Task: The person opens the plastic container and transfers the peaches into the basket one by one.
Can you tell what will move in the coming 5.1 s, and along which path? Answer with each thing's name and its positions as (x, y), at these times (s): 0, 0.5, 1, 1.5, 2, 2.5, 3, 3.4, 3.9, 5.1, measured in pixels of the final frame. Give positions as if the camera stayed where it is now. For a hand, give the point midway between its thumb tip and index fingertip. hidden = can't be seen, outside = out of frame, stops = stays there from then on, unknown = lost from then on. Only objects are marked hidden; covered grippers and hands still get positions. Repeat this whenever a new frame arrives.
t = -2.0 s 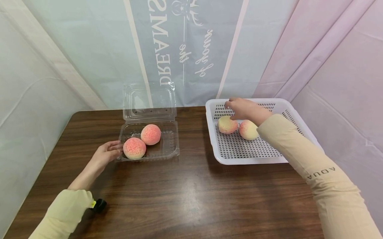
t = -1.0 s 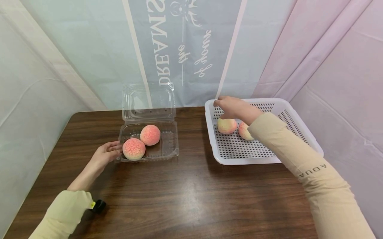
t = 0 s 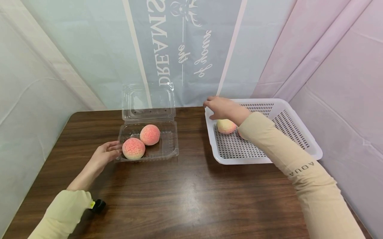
right hand: (211, 113) (206, 114) (202, 115) (197, 116) (192, 117) (185, 119) (179, 121) (173, 122) (167, 125) (156, 129)

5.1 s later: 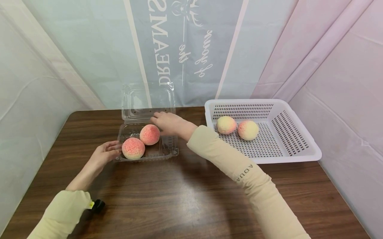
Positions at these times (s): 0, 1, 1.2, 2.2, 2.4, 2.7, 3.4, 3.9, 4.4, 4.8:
pink and yellow peach: (150, 135) (150, 135) (149, 135) (153, 139) (153, 139) (155, 140) (155, 141) (154, 139) (154, 136) (155, 132)
right hand: (157, 129) (150, 133) (148, 135) (149, 141) (150, 143) (153, 145) (153, 145) (153, 144) (153, 140) (154, 135)

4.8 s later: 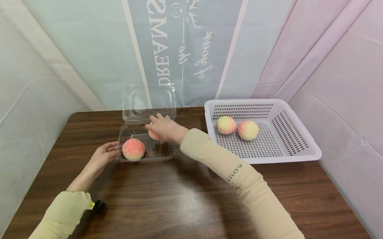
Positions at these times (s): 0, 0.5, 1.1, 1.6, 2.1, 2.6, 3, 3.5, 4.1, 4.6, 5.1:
pink and yellow peach: (156, 133) (158, 129) (162, 124) (166, 122) (169, 119) (173, 118) (176, 117) (180, 116) (185, 115) (190, 114) (194, 114)
right hand: (155, 136) (158, 131) (162, 128) (167, 126) (169, 122) (172, 120) (176, 120) (178, 118) (184, 117) (189, 117) (192, 117)

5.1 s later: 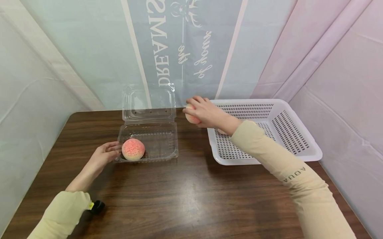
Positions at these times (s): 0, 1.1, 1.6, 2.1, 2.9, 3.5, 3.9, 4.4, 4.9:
pink and yellow peach: (193, 114) (203, 115) (207, 116) (213, 117) (220, 121) (224, 128) (225, 132) (226, 136) (224, 141)
right hand: (192, 117) (202, 119) (206, 119) (214, 119) (220, 125) (222, 132) (224, 136) (226, 141) (225, 145)

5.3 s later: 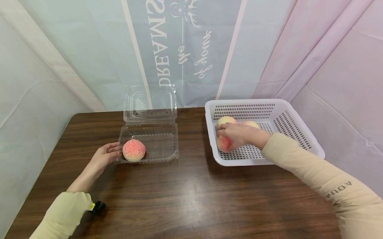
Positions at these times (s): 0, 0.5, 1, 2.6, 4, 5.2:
right hand: (226, 145) (228, 136) (223, 131) (206, 127) (186, 131) (170, 134)

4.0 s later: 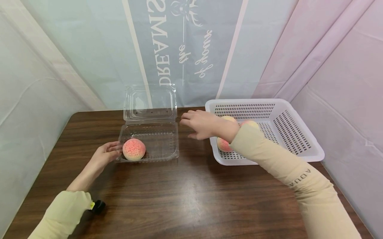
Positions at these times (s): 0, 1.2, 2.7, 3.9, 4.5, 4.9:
right hand: (187, 130) (171, 133) (151, 142) (136, 143) (134, 144) (131, 146)

